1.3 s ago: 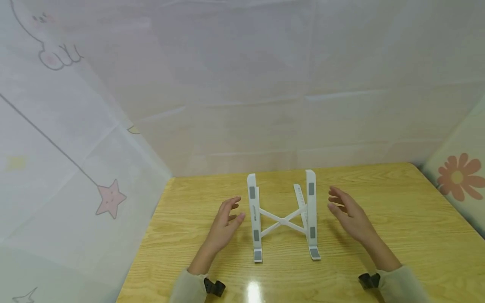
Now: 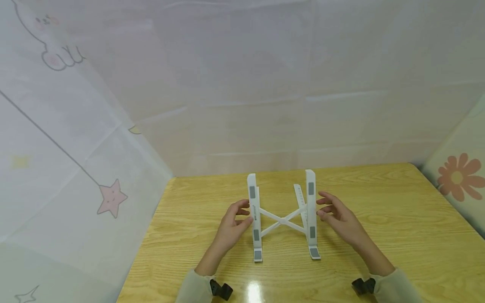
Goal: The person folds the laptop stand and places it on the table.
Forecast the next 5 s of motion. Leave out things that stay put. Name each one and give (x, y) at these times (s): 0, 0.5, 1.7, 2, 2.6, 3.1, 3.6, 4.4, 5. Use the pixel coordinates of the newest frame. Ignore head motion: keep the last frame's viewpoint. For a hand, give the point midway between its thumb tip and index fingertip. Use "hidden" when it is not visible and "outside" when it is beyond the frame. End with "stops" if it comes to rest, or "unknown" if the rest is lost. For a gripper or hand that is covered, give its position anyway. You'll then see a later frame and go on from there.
left hand: (245, 209) (245, 209) (246, 207) (246, 207) (246, 207) (247, 206) (251, 206) (255, 206) (257, 206)
right hand: (313, 202) (310, 203) (309, 203) (308, 203) (308, 203) (308, 203) (304, 204) stops

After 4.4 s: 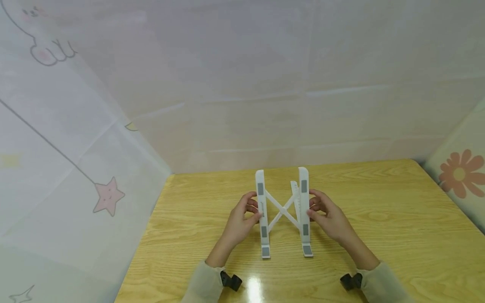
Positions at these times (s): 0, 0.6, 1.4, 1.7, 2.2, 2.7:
left hand: (254, 204) (256, 204) (261, 205) (262, 205) (264, 205) (267, 206)

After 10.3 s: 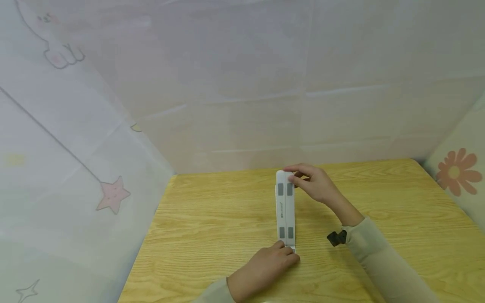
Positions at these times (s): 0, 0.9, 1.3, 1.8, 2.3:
left hand: (286, 263) (281, 263) (276, 260) (273, 257) (271, 255)
right hand: (281, 174) (287, 174) (289, 174) (291, 175) (293, 176)

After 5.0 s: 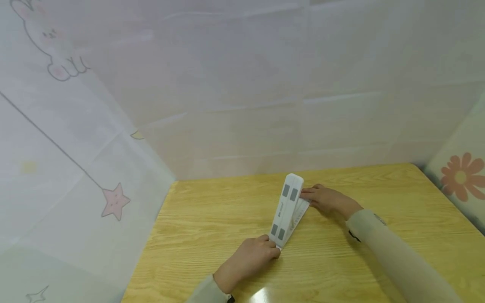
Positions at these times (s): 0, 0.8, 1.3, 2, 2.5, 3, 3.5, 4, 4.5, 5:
white folding laptop stand: (287, 212) (285, 212) (285, 213) (287, 216) stops
left hand: (268, 258) (257, 250) (254, 245) (250, 240) (252, 236) (252, 236) (252, 233) (251, 228) (251, 225) (252, 217)
right hand: (298, 200) (305, 205) (311, 211) (317, 219) (320, 228) (321, 235) (322, 240) (322, 243) stops

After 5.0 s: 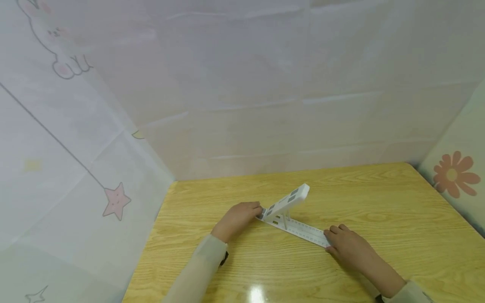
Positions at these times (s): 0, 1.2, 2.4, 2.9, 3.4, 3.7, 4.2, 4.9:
left hand: (252, 216) (252, 205) (254, 202) (256, 198) (257, 198) (259, 196) (264, 193) (273, 191)
right hand: (319, 242) (318, 243) (318, 246) (313, 250) (308, 252) (306, 256) (299, 260) (287, 266)

